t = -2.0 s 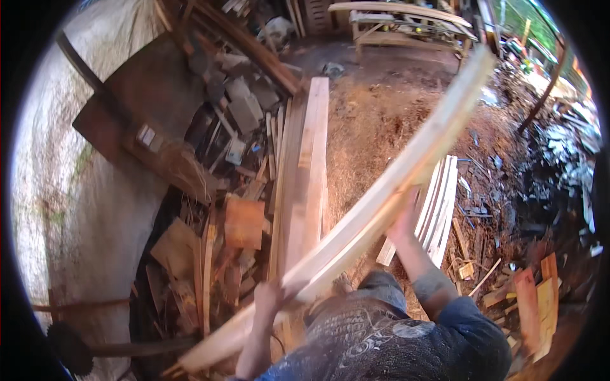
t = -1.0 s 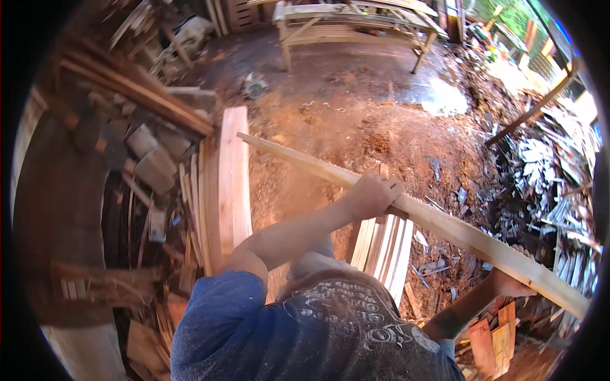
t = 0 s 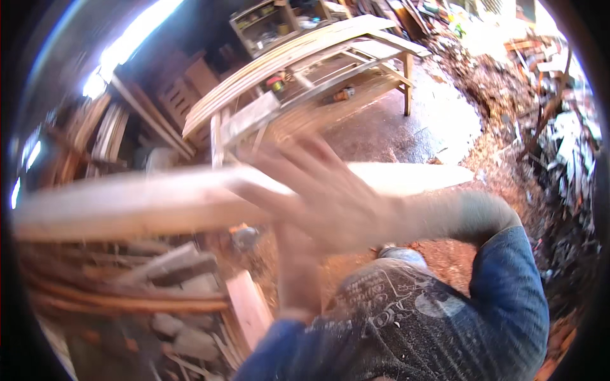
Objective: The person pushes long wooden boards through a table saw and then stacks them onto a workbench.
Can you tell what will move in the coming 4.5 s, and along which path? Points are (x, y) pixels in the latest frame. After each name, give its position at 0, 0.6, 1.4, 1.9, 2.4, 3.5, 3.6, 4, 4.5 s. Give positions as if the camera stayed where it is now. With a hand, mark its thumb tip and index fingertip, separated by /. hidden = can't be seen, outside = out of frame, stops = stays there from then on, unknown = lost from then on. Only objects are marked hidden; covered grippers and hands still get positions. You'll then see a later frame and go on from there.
long pale yellowish wooden board: (224, 198) (311, 128) (304, 58) (304, 57) (300, 62) hidden hidden hidden hidden
left hand: (260, 174)/(274, 164) (265, 137)/(275, 131) (266, 79)/(261, 78) (272, 71)/(267, 69) (275, 70)/(269, 69) (362, 192)/(358, 195) (370, 207)/(367, 207) (407, 312)/(409, 307) (321, 356)/(325, 353)
right hand: (278, 246)/(248, 181) (392, 124)/(388, 116) (339, 49)/(348, 45) (333, 42)/(342, 43) (356, 57)/(363, 51) (299, 296)/(298, 294) (279, 317)/(277, 313) (273, 305)/(280, 296) (253, 270)/(267, 266)

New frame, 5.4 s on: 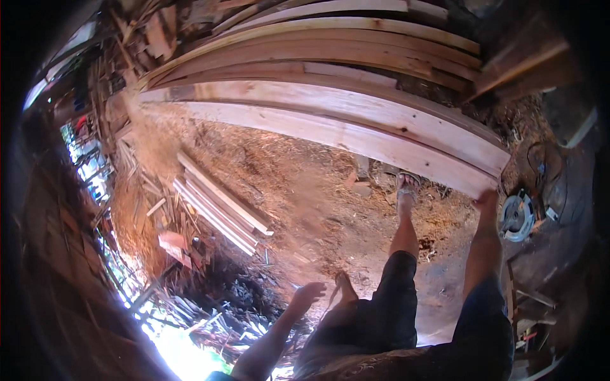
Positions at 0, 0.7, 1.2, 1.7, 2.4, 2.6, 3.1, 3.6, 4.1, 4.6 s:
long pinkish wooden board: (319, 130) (225, 176) (171, 183) (171, 146) (117, 152) (111, 152) (104, 142) (97, 133) stops
left hand: (317, 289)/(323, 285) (220, 212)/(235, 195) (202, 267)/(208, 254) (163, 163)/(168, 159) (114, 160)/(115, 151) (103, 161)/(103, 154) (101, 139)/(101, 138) (94, 134)/(93, 132) stops
right hand: (489, 186)/(488, 193) (477, 257)/(475, 260) (254, 287)/(273, 279) (169, 270)/(184, 275) (99, 159)/(104, 160) (113, 145)/(119, 142) (109, 128)/(116, 125) (105, 130)/(111, 126) (109, 127)/(114, 129) (106, 129)/(108, 133)

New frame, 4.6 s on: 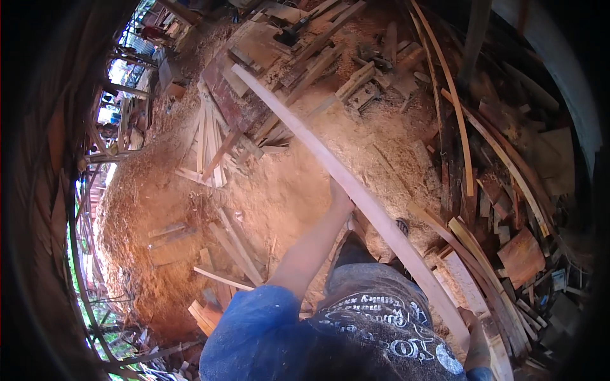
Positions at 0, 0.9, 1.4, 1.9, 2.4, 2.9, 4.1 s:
long pinkish wooden board: (338, 173) (340, 174) (335, 167) (325, 156) (316, 145) (307, 135) (280, 101)
left hand: (340, 170)/(349, 174) (322, 149)/(321, 147) (317, 143)/(314, 143) (309, 133)/(305, 134) (299, 122)/(297, 124) (291, 112)/(290, 115) (267, 84)/(262, 89)
right hand: (458, 308)/(452, 315) (452, 317)/(450, 319) (449, 307)/(448, 316) (441, 297)/(439, 304) (433, 288)/(433, 287) (423, 276)/(425, 275) (376, 220)/(380, 217)

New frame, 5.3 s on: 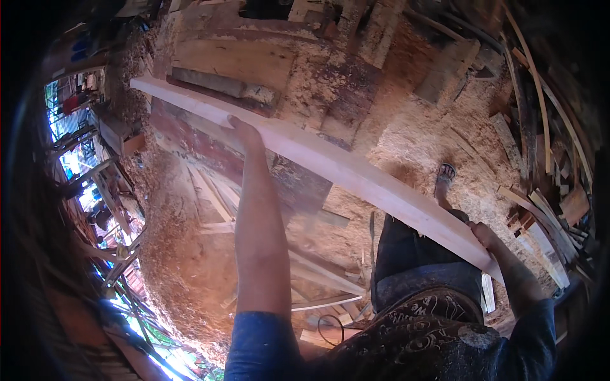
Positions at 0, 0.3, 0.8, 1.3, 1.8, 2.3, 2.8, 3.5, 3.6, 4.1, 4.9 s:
long pinkish wooden board: (281, 139) (268, 130) (242, 123) (226, 116) (233, 110) (259, 124) (338, 168) (300, 146) (292, 141) (258, 131) (230, 112)
left hand: (229, 115)/(222, 127) (220, 107)/(217, 118) (200, 104)/(195, 111) (182, 96)/(181, 105) (180, 81)/(181, 85) (190, 97)/(185, 99) (279, 129)/(263, 125) (258, 121)/(238, 119) (250, 118)/(232, 116) (213, 108)/(200, 108) (186, 92)/(183, 92)
right hand: (468, 227)/(470, 233) (460, 223)/(461, 222) (444, 216)/(444, 208) (407, 187)/(409, 185) (377, 162)/(389, 179) (373, 151)/(380, 161) (510, 250)/(498, 254) (496, 235)/(482, 231) (493, 232)/(478, 229) (471, 215)/(455, 212) (424, 181)/(407, 182)

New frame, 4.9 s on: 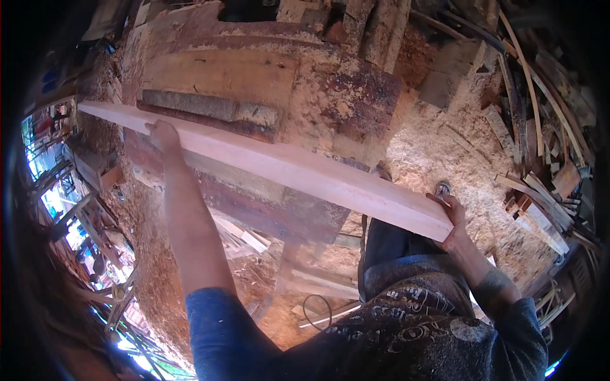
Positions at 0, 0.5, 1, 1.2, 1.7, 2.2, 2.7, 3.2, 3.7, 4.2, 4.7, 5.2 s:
long pinkish wooden board: (214, 145) (197, 146) (169, 150) (164, 145) (138, 149) (125, 172) (132, 163) (138, 157) (119, 145) (94, 146) (95, 202) (147, 286)
left hand: (155, 124)/(151, 124) (247, 150)/(221, 157) (215, 146)/(193, 148) (213, 140)/(193, 143) (179, 126)/(165, 127) (216, 212)/(210, 220) (231, 210)/(222, 217) (231, 210)/(221, 219) (234, 210)/(227, 219) (233, 209)/(230, 218) (228, 210)/(225, 218) (209, 254)/(203, 253)
right hand: (444, 193)/(426, 196) (419, 177)/(396, 179) (355, 206)/(352, 171) (345, 205)/(324, 174) (279, 173)/(245, 155) (228, 169)/(195, 149) (228, 158)/(196, 137) (197, 147)/(168, 133) (163, 134)/(138, 125) (117, 117)/(107, 111) (132, 192)/(126, 179) (287, 334)/(256, 324)

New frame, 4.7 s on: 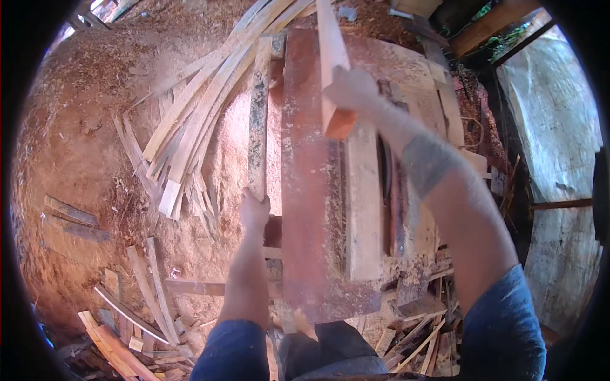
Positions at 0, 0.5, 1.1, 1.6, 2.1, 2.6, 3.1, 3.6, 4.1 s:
long pinkish wooden board: (326, 14) (305, 177) (230, 346) (248, 375) (255, 378) outside outside outside outside
left hand: (267, 196)/(249, 191) (318, 249)/(286, 224) outside outside outside outside outside outside outside
right hand: (330, 88)/(341, 77) (284, 374)/(289, 352) (240, 368)/(221, 371) outside (243, 375)/(248, 362) (373, 379)/(379, 365) outside outside outside

